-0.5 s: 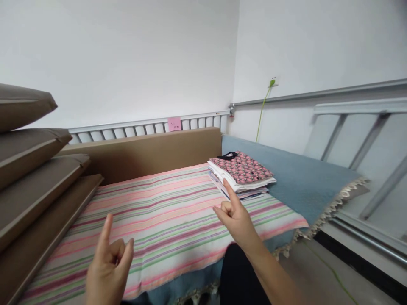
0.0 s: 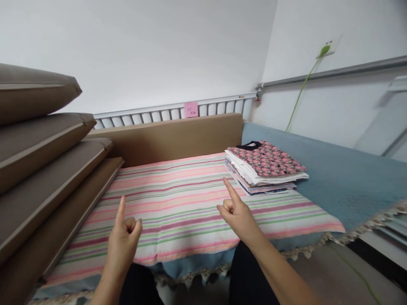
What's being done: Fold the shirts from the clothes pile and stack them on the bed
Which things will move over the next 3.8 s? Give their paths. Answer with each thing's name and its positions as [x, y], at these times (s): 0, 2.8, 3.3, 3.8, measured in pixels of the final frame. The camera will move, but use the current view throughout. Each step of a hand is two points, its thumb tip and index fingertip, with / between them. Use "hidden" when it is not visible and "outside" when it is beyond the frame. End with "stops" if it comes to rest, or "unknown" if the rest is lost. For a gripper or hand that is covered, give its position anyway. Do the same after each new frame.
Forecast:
pink floral shirt with black collar: [267, 159] [262, 153] [261, 152] [201, 192]
right hand: [220, 205]/[225, 180] [250, 159]/[252, 160] [250, 154]/[249, 158] [199, 207]/[201, 214]

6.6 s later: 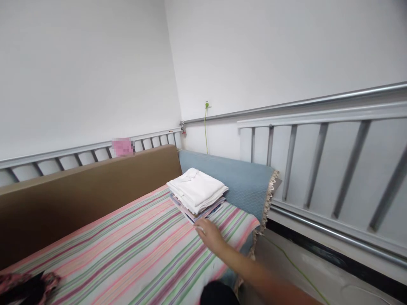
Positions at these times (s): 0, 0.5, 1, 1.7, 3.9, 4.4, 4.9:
white collared button shirt: [197, 188] [198, 186] outside outside hidden hidden outside
cream long-sleeved shirt: hidden hidden [198, 190] [198, 190] [198, 190] [183, 216] [157, 264]
right hand: [198, 229]/[194, 229] [190, 196]/[189, 197] outside [138, 296]/[140, 275] [195, 231]/[189, 229] unknown

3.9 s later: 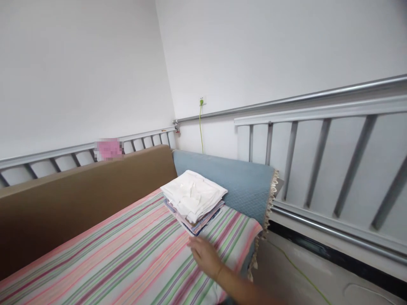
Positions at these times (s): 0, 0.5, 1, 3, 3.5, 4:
cream long-sleeved shirt: [193, 193] [178, 228] [150, 294] hidden outside outside
plain white shirt: hidden hidden [194, 196] [194, 196] [177, 220] [149, 257]

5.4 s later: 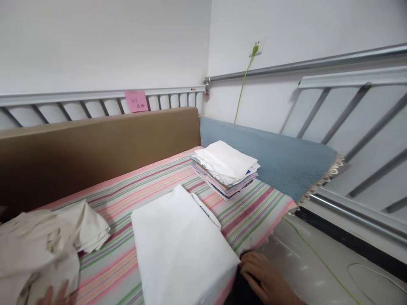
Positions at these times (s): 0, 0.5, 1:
plain white shirt: [181, 250] [182, 252] [164, 256]
right hand: [243, 275]/[244, 283] [207, 209]/[207, 211] [157, 177]/[163, 184]

